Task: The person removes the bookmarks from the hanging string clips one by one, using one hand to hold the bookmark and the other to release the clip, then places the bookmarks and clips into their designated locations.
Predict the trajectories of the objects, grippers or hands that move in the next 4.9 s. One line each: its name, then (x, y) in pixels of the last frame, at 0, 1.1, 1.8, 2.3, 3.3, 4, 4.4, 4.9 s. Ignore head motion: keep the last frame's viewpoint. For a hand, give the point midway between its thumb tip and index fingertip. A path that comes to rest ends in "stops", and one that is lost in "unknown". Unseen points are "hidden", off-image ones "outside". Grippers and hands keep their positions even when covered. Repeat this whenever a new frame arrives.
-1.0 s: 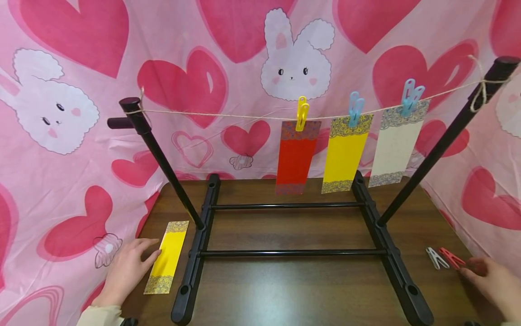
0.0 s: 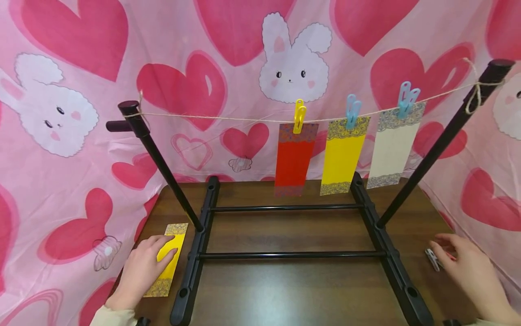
left hand: (172, 250) (200, 236) (215, 227) (227, 221) (252, 202) (267, 190) (272, 182) (279, 174)
right hand: (439, 245) (411, 229) (400, 219) (394, 215) (371, 197) (356, 180) (346, 164) (329, 143)

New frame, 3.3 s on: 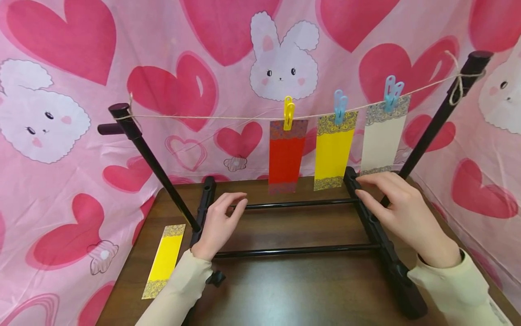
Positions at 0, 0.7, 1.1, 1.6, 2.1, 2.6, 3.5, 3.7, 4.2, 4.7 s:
left hand: (247, 200) (260, 187) (265, 180) (272, 172) (274, 169) stops
right hand: (362, 190) (346, 174) (336, 159) (318, 139) (301, 120) (289, 107) (286, 101) (286, 101) (287, 103) (289, 100)

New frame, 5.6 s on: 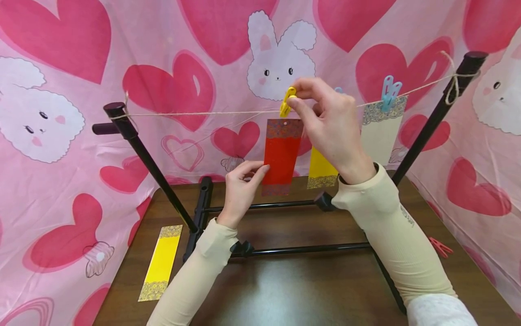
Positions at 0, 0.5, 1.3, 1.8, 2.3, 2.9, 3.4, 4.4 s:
red bookmark: (281, 157) (279, 157) (277, 160) (276, 163) (274, 168) (273, 172) (270, 175) (266, 184)
yellow clothespin: (287, 102) (289, 101) (298, 106) (305, 115) (310, 124) (315, 129) (319, 136) (325, 149)
left hand: (269, 167) (267, 167) (265, 170) (264, 173) (263, 177) (261, 182) (258, 184) (255, 193)
right hand: (290, 92) (293, 92) (304, 99) (310, 111) (316, 120) (321, 128) (326, 137) (332, 152)

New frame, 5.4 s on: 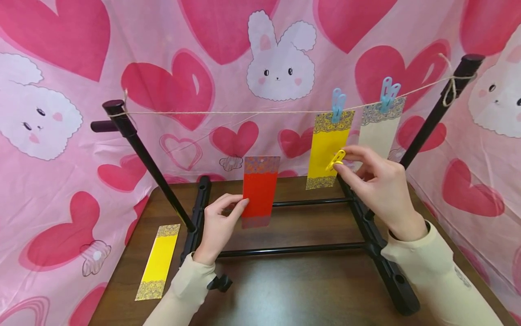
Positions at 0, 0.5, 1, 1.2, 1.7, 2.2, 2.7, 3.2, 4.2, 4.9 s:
red bookmark: (259, 192) (255, 195) (253, 198) (251, 200) (249, 203) (245, 207) (240, 209) (238, 212) (235, 217) (231, 219)
yellow clothespin: (335, 160) (341, 166) (346, 171) (349, 172) (356, 177) (363, 181) (371, 184) (376, 188) (380, 193) (385, 198)
left hand: (248, 202) (244, 205) (242, 208) (240, 209) (237, 211) (234, 215) (230, 218) (227, 220) (224, 225) (221, 227)
right hand: (342, 162) (347, 166) (353, 170) (356, 172) (363, 177) (372, 181) (378, 185) (385, 188) (389, 193) (393, 197)

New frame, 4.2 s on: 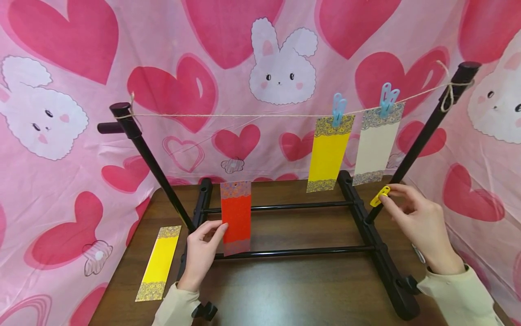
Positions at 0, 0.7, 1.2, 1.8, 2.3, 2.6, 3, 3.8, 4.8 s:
red bookmark: (236, 218) (232, 220) (226, 223) (216, 225) (207, 227) (202, 228) (193, 229) (177, 234) (160, 236)
yellow clothespin: (380, 197) (384, 201) (389, 206) (391, 208) (393, 211) (396, 211) (397, 212) (400, 215) (410, 221)
left hand: (226, 226) (222, 228) (216, 232) (205, 233) (197, 237) (191, 238) (182, 239) (164, 244) (147, 249)
right hand: (388, 196) (392, 201) (397, 205) (400, 207) (403, 209) (406, 211) (407, 211) (410, 214) (421, 219)

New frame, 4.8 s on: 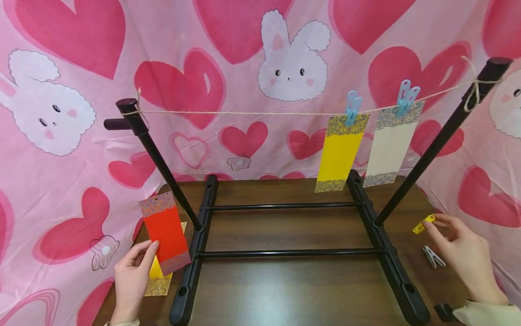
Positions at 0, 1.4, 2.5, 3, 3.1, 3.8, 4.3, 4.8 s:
red bookmark: (166, 234) (152, 237) (157, 245) (162, 248) (163, 250) (165, 254) stops
yellow clothespin: (423, 225) (437, 233) (437, 240) (438, 242) (438, 242) (438, 244) (438, 246) (435, 250)
left hand: (153, 246) (135, 246) (142, 249) (147, 251) (149, 253) (151, 255) stops
right hand: (435, 223) (449, 232) (448, 236) (447, 240) (446, 240) (446, 241) (446, 243) (445, 245)

